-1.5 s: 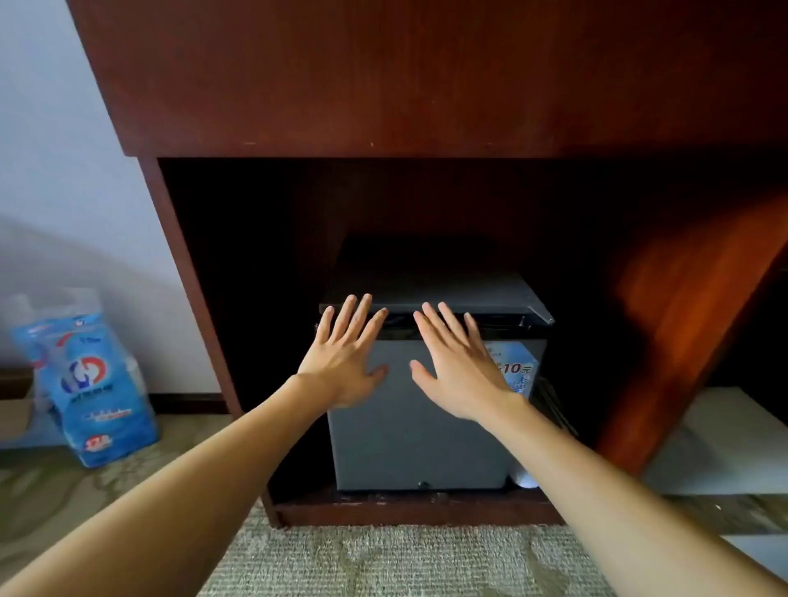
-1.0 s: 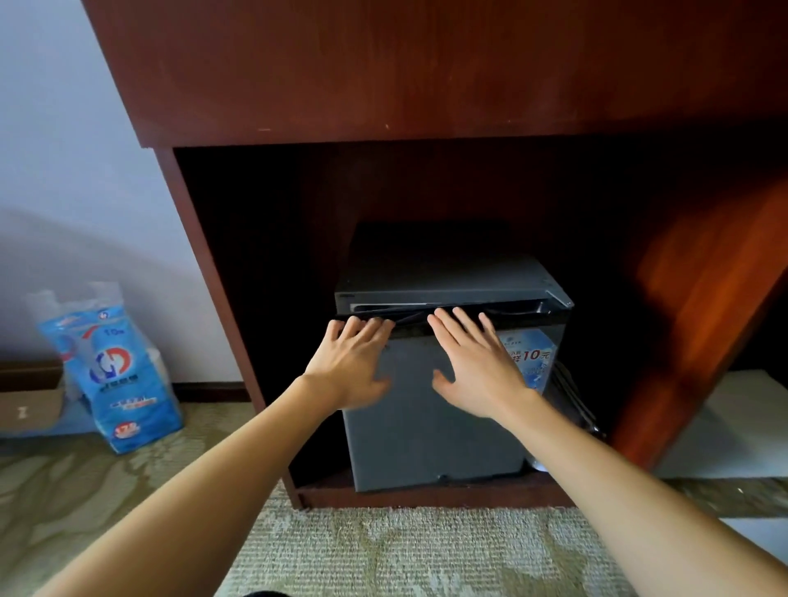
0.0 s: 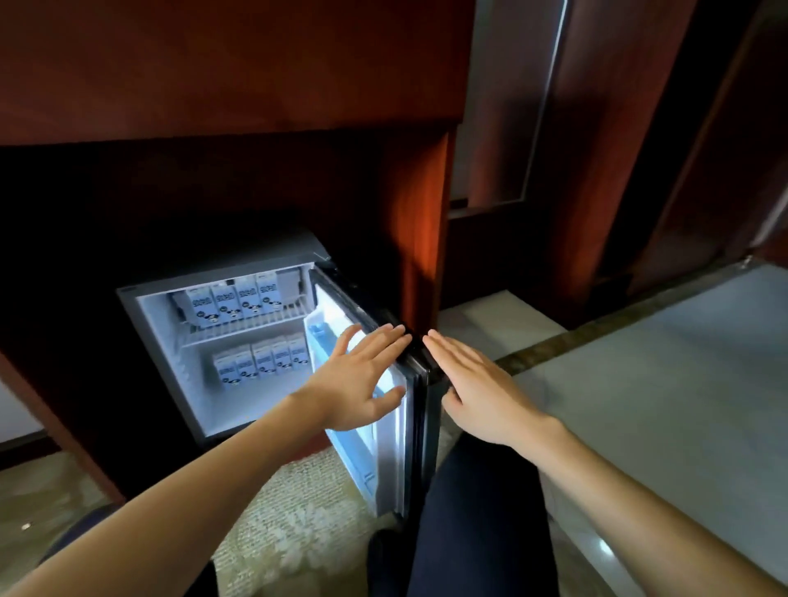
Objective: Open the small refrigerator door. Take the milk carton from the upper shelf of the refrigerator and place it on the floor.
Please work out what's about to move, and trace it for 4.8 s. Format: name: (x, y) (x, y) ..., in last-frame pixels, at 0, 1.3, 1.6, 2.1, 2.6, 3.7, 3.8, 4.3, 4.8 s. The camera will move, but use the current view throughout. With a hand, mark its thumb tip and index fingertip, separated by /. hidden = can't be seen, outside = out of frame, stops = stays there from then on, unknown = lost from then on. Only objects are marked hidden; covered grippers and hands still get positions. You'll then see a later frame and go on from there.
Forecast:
gray mini refrigerator door: (369, 388) (421, 347) stops
small blue-white milk carton: (203, 306) (203, 306) (203, 306) (203, 306) (203, 306) (223, 304) (229, 303) (275, 330) (435, 363)
small blue-white milk carton: (268, 291) (268, 291) (268, 291) (268, 291) (268, 291) (265, 295) (259, 297) (302, 322) (462, 365)
left hand: (405, 384)/(408, 329) (330, 346)/(335, 303) (247, 370)/(249, 332) (218, 350)/(220, 328) (224, 324)/(197, 299) (221, 311)/(212, 304) (228, 312)/(220, 306) (284, 322)/(279, 304) (440, 361)/(433, 342)
right hand: (450, 384)/(429, 329) (392, 334)/(375, 302) (301, 345)/(287, 313) (266, 333)/(254, 308) (276, 308)/(284, 300) (263, 298)/(269, 287) (259, 298)/(264, 288) (305, 319)/(303, 295) (466, 363)/(462, 336)

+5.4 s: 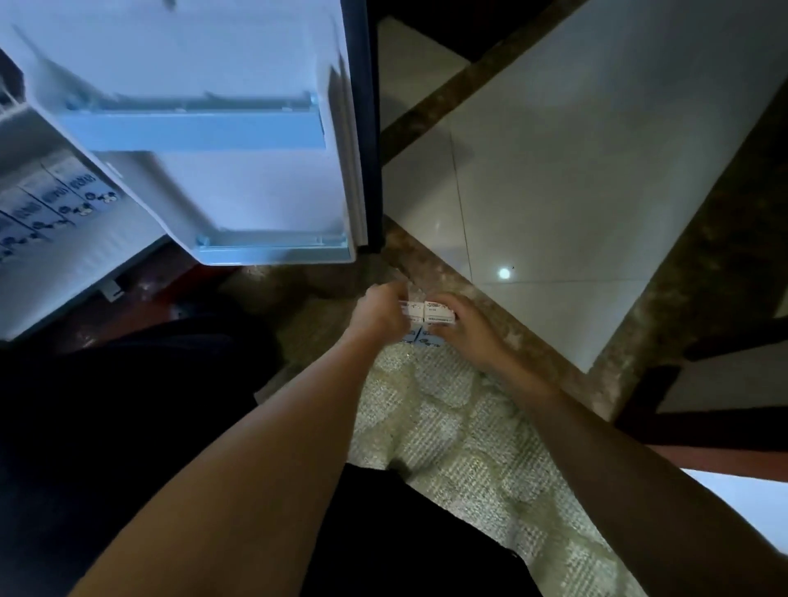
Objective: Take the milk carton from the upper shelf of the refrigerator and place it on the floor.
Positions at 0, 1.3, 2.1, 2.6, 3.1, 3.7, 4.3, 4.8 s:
small blue-white milk carton: (411, 321) (407, 366) stops
small blue-white milk carton: (437, 322) (434, 377) stops
small blue-white milk carton: outside outside outside outside outside outside outside (208, 183)
small blue-white milk carton: outside outside outside outside outside outside outside (264, 172)
left hand: (404, 317)/(407, 305) (350, 319)/(353, 274) outside outside outside outside outside (227, 171)/(204, 125)
right hand: (430, 331)/(424, 303) (378, 295)/(370, 270) outside outside outside outside outside (271, 189)/(252, 134)

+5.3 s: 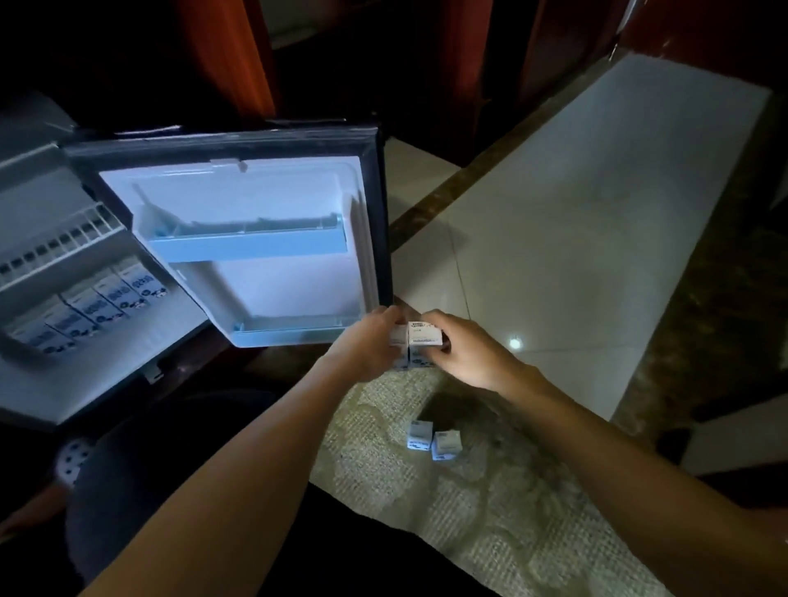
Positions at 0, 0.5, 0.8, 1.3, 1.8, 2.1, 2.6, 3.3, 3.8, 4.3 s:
small blue-white milk carton: (396, 345) (400, 394) (397, 407) (397, 412) stops
small blue-white milk carton: (424, 342) (438, 392) (441, 408) (442, 409) stops
small blue-white milk carton: (37, 332) (37, 332) (37, 332) (37, 332) (37, 332) (37, 332) (37, 332) (37, 332) (30, 337) (59, 354)
small blue-white milk carton: (140, 279) (140, 279) (140, 279) (140, 279) (140, 279) (140, 279) (140, 279) (140, 279) (137, 278) (130, 319)
left hand: (398, 346)/(406, 321) (394, 393)/(399, 374) (391, 407)/(396, 396) (392, 426)/(393, 396) (322, 356)/(319, 327) (210, 336)/(198, 302) (51, 371)/(34, 331) (50, 344)/(27, 313) (45, 352)/(30, 320) (48, 354)/(49, 335)
right hand: (422, 354)/(415, 327) (437, 401)/(435, 386) (443, 416)/(437, 401) (440, 411)/(437, 394) (373, 350)/(368, 328) (264, 314)/(261, 289) (92, 334)/(86, 307) (116, 305)/(100, 276) (146, 297)/(114, 264) (134, 316)/(121, 301)

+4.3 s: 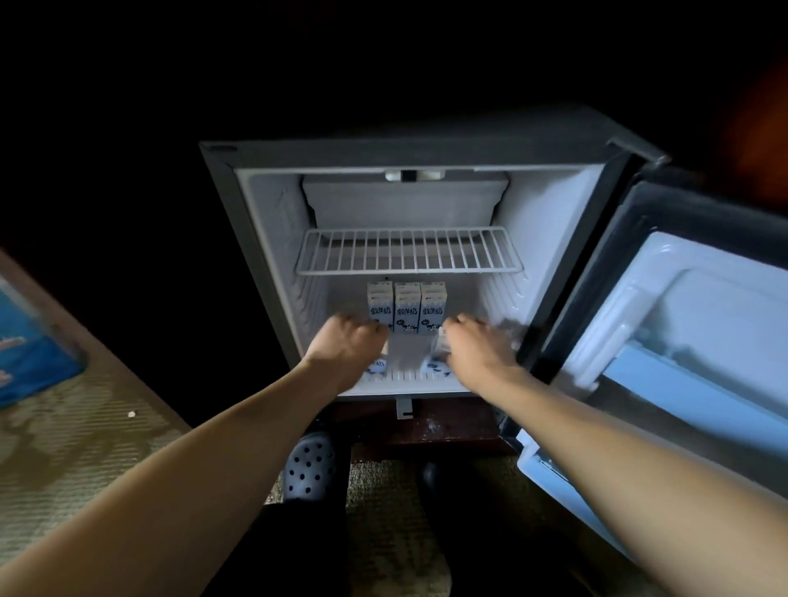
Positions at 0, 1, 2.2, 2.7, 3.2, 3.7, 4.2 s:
small blue-white milk carton: (373, 350) outside outside outside outside stops
small blue-white milk carton: (440, 352) outside outside outside outside stops
left hand: (369, 346)/(380, 327) outside outside outside outside outside (567, 499)/(555, 418)
right hand: (450, 356)/(448, 331) outside outside outside outside outside (704, 539)/(665, 458)

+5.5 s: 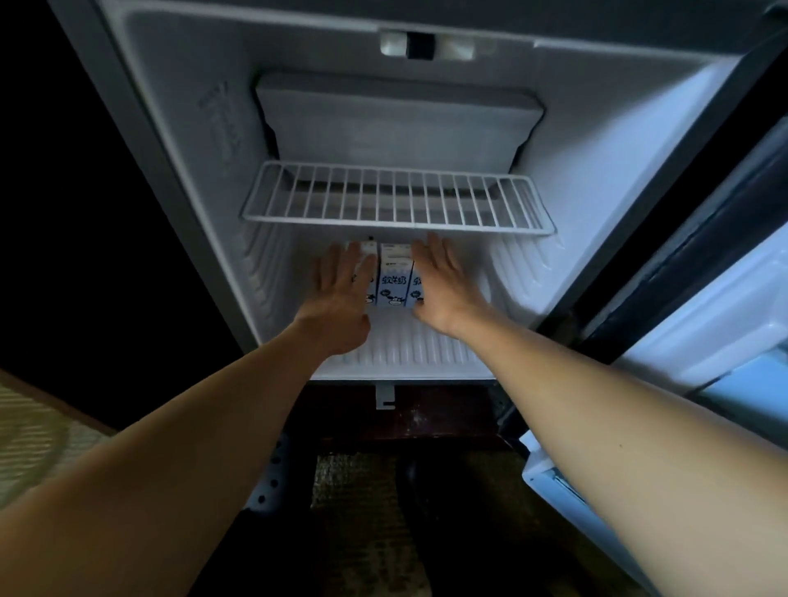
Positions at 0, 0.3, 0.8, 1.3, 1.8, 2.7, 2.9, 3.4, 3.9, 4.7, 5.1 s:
small blue-white milk carton: (363, 273) (368, 300) (368, 343) outside hidden outside outside outside outside stops
small blue-white milk carton: (422, 277) (424, 297) (446, 350) outside hidden outside outside outside outside stops
left hand: (361, 316)/(365, 255) (355, 317)/(358, 282) (375, 332)/(373, 296) outside unknown
right hand: (418, 311)/(419, 240) (437, 310)/(427, 280) (443, 357)/(450, 319) outside unknown

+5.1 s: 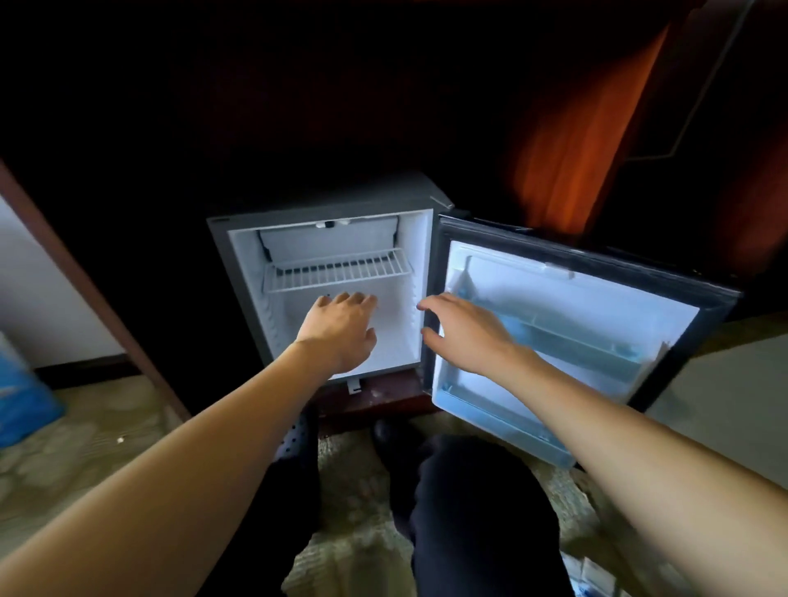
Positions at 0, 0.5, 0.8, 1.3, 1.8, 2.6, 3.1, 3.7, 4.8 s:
small blue-white milk carton: (344, 314) (344, 314) (344, 314) (343, 316) (348, 335) (482, 345) (778, 500) outside outside
left hand: (373, 324)/(373, 302) (336, 333)/(338, 313) (331, 332)/(330, 317) (323, 345)/(322, 330) (334, 348)/(329, 330) (478, 361)/(448, 342) (765, 524)/(721, 468) outside outside
right hand: (424, 326)/(420, 301) (364, 320)/(359, 305) (346, 321)/(343, 304) (347, 330)/(338, 300) (353, 329)/(349, 317) (488, 353)/(489, 318) outside outside outside

